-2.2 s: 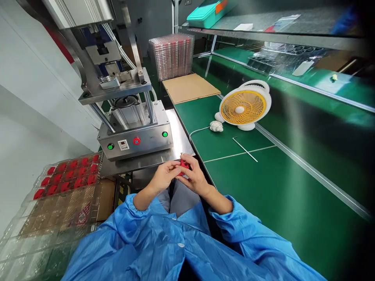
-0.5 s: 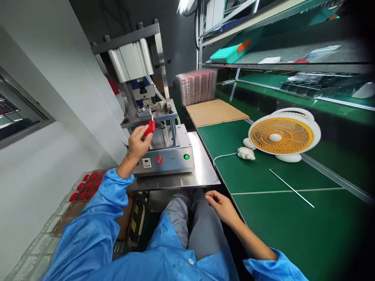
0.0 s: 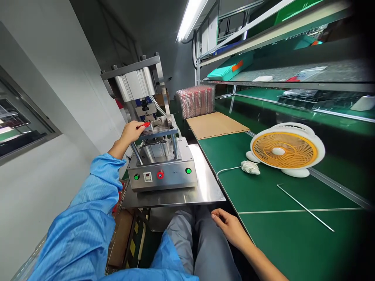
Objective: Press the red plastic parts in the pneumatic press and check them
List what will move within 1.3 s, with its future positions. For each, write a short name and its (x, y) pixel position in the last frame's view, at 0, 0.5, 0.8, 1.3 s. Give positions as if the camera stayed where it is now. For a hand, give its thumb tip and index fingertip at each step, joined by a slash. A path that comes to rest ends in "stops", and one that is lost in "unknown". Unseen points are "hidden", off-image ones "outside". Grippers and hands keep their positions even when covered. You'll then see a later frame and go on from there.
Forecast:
left hand: (144, 127)/(146, 125) (148, 124)/(146, 120) (137, 144)/(131, 137) (136, 178)/(132, 175)
right hand: (212, 214)/(212, 218) (212, 214)/(212, 219) (212, 215)/(212, 217) (191, 176)/(196, 169)

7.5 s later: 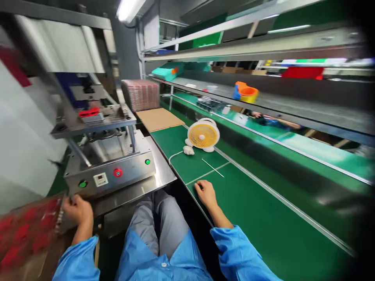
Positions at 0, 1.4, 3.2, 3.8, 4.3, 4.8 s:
red plastic part: (90, 112) (96, 113) (23, 272) (26, 274) stops

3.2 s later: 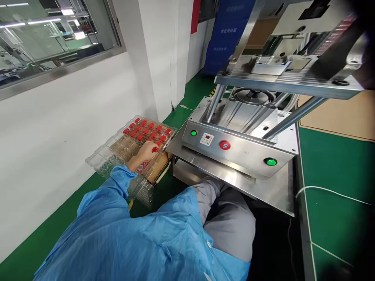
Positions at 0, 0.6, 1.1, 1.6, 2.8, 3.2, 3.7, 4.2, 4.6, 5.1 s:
red plastic part: hidden hidden hidden hidden (290, 230) (277, 200) (295, 126) (277, 49) (278, 45) (278, 49)
left hand: (155, 152)/(159, 149) (150, 156)/(154, 158) (177, 157)/(180, 157) (226, 178)/(228, 177) (283, 240)/(297, 222) (269, 208)/(283, 192) (287, 139)/(302, 117) (271, 53)/(274, 49) (277, 51)/(277, 49) (264, 50)/(259, 31)

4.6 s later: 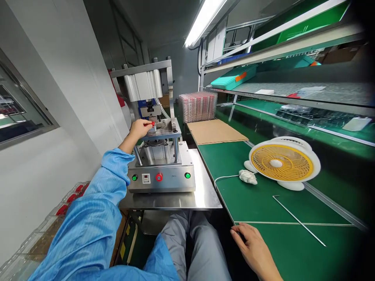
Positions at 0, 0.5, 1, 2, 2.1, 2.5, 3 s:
left hand: (152, 125)/(153, 124) (141, 128)/(136, 121) (133, 181)/(128, 179) (164, 233)/(162, 219) (167, 240)/(166, 224) (162, 249)/(162, 234) (158, 240)/(159, 230)
right hand: (232, 230)/(231, 231) (232, 227)/(233, 230) (190, 180)/(195, 177) (245, 224)/(252, 218) stops

